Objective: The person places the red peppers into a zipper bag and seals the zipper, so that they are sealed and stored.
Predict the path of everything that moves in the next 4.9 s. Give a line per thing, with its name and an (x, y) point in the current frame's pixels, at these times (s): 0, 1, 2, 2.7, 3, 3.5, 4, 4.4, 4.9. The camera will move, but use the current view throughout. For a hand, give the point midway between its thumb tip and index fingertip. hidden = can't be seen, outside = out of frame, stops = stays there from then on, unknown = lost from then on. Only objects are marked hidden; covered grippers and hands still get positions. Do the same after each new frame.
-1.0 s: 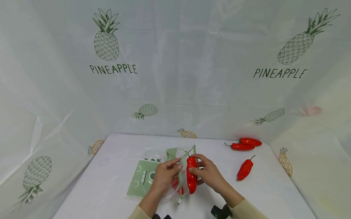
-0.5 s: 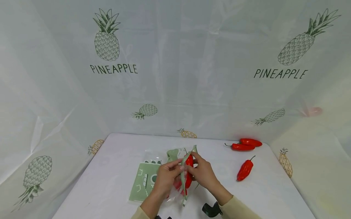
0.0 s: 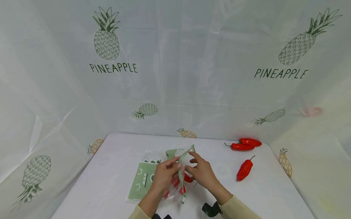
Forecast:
red pepper: (245, 169) (245, 169) (245, 169) (245, 170) (245, 171) (245, 171) (243, 169) (239, 168) (235, 167)
right hand: (187, 162) (216, 156) (255, 163) (254, 166) (253, 167) (250, 167) (249, 164) (246, 162) (242, 162)

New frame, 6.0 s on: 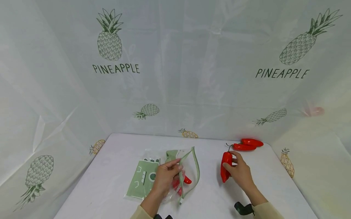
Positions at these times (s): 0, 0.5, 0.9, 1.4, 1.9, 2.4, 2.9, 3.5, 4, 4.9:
red pepper: (226, 167) (219, 168) (212, 173) (205, 179) (197, 182) (193, 178) (191, 177) (188, 175) (184, 176) (183, 184)
right hand: (230, 161) (221, 162) (213, 166) (203, 172) (194, 175) (190, 168) (187, 170) (186, 169) (184, 172) (198, 164)

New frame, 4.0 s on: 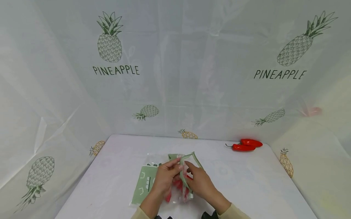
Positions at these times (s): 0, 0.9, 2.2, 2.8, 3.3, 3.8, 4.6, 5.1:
red pepper: (184, 176) (183, 186) stops
red pepper: (243, 147) (243, 147) (243, 147) (243, 147) (243, 147) (243, 147) (243, 150) (240, 154)
right hand: (184, 173) (197, 164) (227, 151) (241, 150) (245, 148) (243, 149) (245, 153) (242, 156)

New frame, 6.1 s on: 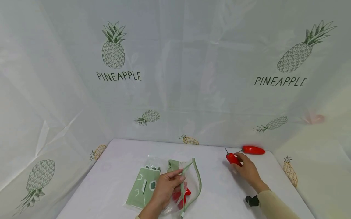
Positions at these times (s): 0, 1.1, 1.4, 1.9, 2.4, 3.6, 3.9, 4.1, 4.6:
red pepper: (235, 162) (225, 165) (220, 167) (212, 173) (204, 182) (191, 189) (190, 188) (189, 187) (187, 184)
right hand: (236, 163) (228, 163) (225, 165) (215, 169) (206, 174) (187, 181) (186, 180) (186, 178) (186, 175)

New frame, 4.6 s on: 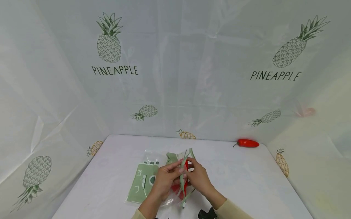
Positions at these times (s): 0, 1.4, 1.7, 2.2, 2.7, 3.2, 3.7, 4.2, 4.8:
right hand: (184, 168) (184, 169) (187, 165) (199, 161) (208, 161) (218, 158) (229, 155) (238, 152) (245, 151)

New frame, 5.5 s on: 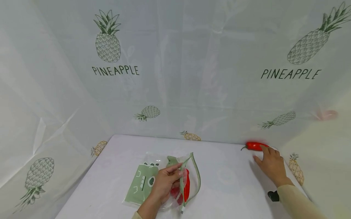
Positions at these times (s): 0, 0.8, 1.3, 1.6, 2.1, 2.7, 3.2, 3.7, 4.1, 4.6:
red pepper: (258, 147) (258, 147) (257, 145) (257, 146) (259, 148) (258, 151) (257, 154) (255, 154) (254, 157) (253, 160)
right hand: (262, 155) (261, 152) (256, 150) (256, 150) (263, 152) (263, 154) (260, 155) (254, 156) stops

